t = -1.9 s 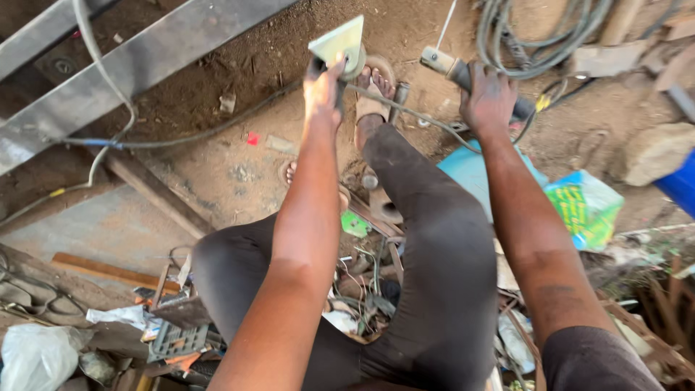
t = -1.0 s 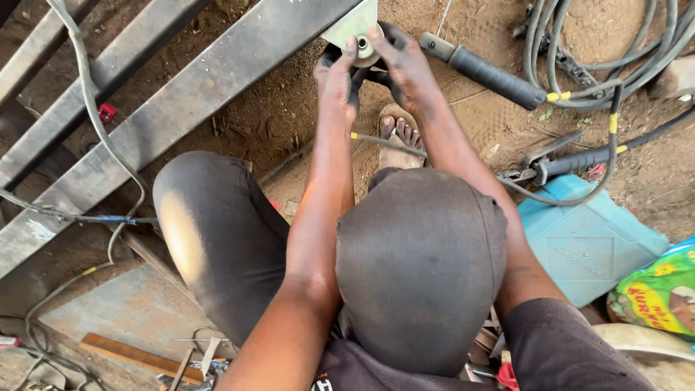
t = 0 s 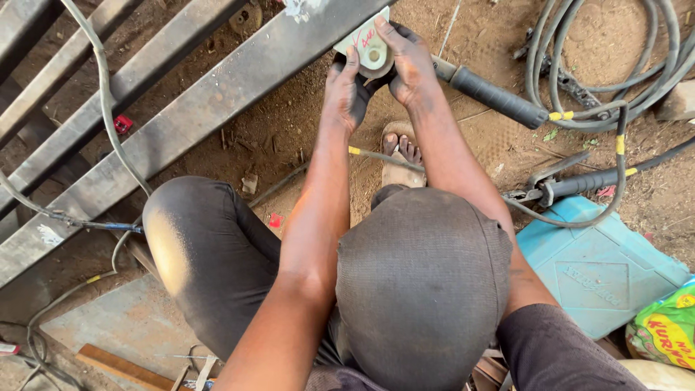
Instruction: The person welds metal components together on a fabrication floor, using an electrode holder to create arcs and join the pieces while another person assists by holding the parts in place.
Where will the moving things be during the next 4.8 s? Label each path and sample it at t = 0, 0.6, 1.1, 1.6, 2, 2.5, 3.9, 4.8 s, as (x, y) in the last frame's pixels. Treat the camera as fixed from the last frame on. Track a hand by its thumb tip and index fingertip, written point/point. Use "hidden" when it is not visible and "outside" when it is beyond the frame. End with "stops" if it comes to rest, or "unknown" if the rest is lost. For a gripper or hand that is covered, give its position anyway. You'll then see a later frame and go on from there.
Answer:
metal roller wheel with triangular bracket: (368, 45) (364, 39) (366, 40) (369, 40) (371, 44) (371, 42) (376, 45) (386, 34)
left hand: (353, 50)/(358, 44) (370, 54)/(343, 58) (366, 54)/(356, 47) (367, 53)/(362, 49) (368, 53)/(363, 52) (367, 53)/(360, 54) (369, 52)/(366, 49) (379, 44)/(376, 35)
right hand: (382, 23)/(378, 23) (377, 9)/(371, 24) (377, 5)/(375, 17) (379, 8)/(374, 21) (381, 10)/(375, 19) (381, 11)/(378, 20) (384, 13)/(381, 24) (423, 15)/(443, 9)

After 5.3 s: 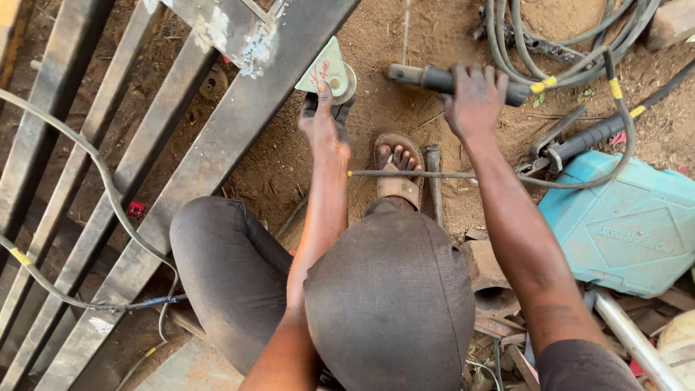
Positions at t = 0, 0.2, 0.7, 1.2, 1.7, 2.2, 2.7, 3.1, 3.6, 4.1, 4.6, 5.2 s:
black-handled electrode holder with welding rod: (453, 83) (465, 114) (512, 192) (483, 198) (475, 197) (471, 196) (470, 191) (490, 188) (451, 126) (421, 109) (415, 122) (415, 122)
left hand: (325, 84)/(322, 82) (321, 81)/(317, 80) (327, 80)/(322, 79) (328, 83)/(322, 83) (326, 85)/(322, 85) (326, 85)/(321, 87) (323, 88)/(316, 90) (325, 87)/(317, 88) (321, 86)/(320, 85) (320, 85)/(316, 85) (318, 87)/(313, 87) (296, 88)/(301, 100)
right hand: (444, 99)/(456, 71) (455, 133)/(470, 107) (477, 233)/(498, 173) (447, 226)/(476, 185) (440, 223)/(465, 179) (438, 222)/(462, 181) (439, 223)/(465, 181) (453, 212)/(483, 173) (440, 150)/(473, 119) (423, 114)/(433, 98) (395, 113)/(416, 83) (325, 81)/(323, 73)

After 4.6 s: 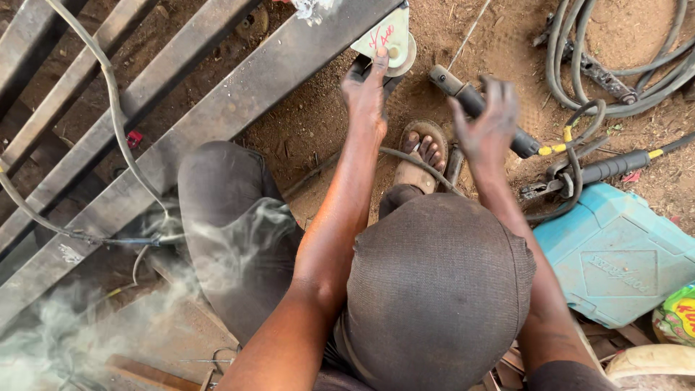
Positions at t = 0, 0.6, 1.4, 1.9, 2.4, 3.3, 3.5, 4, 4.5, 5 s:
metal roller wheel with triangular bracket: (388, 41) (391, 45) (391, 48) (391, 48) (379, 48) (387, 64) (385, 87) hidden hidden hidden
black-handled electrode holder with welding rod: (482, 111) (482, 111) (482, 111) (482, 111) (477, 126) (483, 143) (480, 201) (389, 298) (364, 295) (299, 331)
left hand: (383, 53)/(374, 52) (359, 47)/(355, 63) (362, 53)/(355, 71) (359, 52)/(357, 66) (351, 46)/(346, 56) (353, 62)/(354, 73) (337, 100)/(355, 101) (382, 282)/(393, 267) (379, 304)/(383, 282) (323, 319)/(302, 315)
right hand: (450, 104)/(482, 79) (394, 47)/(392, 40) (397, 43)/(389, 36) (394, 45)/(394, 33) (435, 94)/(458, 71) (471, 150)/(492, 133) (480, 211)/(501, 186) (409, 313)/(426, 275) (374, 307)/(386, 276) (406, 152)/(412, 146)

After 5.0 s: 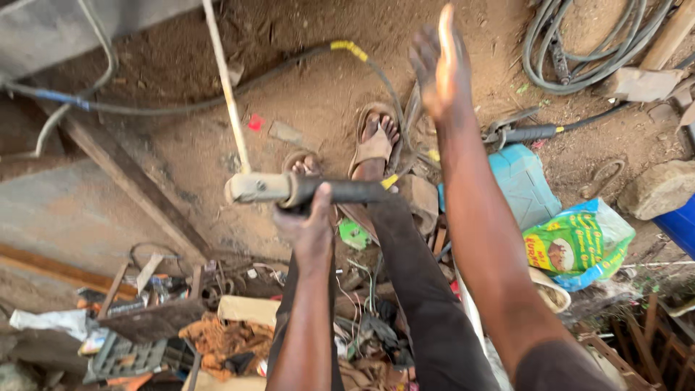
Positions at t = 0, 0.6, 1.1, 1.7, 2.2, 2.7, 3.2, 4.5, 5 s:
black-handled electrode holder with welding rod: (307, 191) (315, 191) (316, 188) (317, 181) (313, 183) (322, 182) (392, 166) (405, 143) (405, 141)
left hand: (322, 182)/(284, 176) (340, 184)/(310, 174) (341, 183)/(311, 174) (341, 172)/(311, 156) (341, 177)/(307, 169) (352, 180)/(323, 167) (386, 188)/(369, 156) (414, 219)/(362, 149) (415, 219)/(365, 147)
right hand: (452, 18)/(442, 14) outside outside outside outside outside (376, 200)/(397, 164) (391, 159)/(403, 144) (394, 157)/(405, 147)

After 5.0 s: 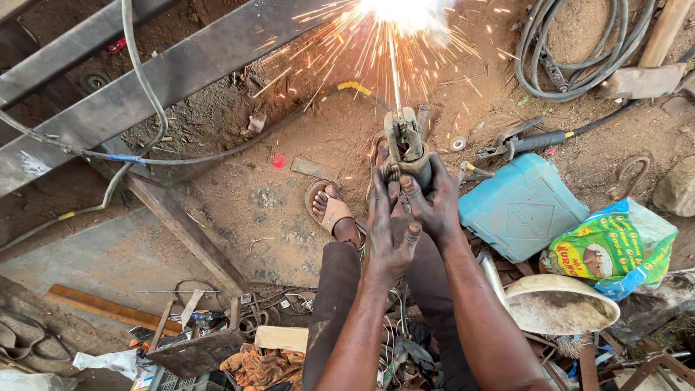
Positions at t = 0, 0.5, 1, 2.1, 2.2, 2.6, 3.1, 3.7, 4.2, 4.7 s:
black-handled electrode holder with welding rod: (410, 159) (412, 157) (399, 170) (394, 164) (398, 164) (414, 174) (431, 158) (436, 148) stops
left hand: (422, 229)/(373, 167) (423, 229)/(375, 166) (417, 214)/(372, 177) (418, 210)/(377, 178) (419, 210)/(378, 181) (425, 209)/(388, 175) (443, 217)/(396, 172) (444, 218)/(398, 170) stops
right hand: (402, 174)/(412, 164) (403, 175)/(414, 161) (390, 190)/(407, 162) (389, 184)/(405, 155) (390, 184)/(408, 154) (404, 195)/(418, 162) (403, 175)/(427, 152) (406, 167)/(427, 140) stops

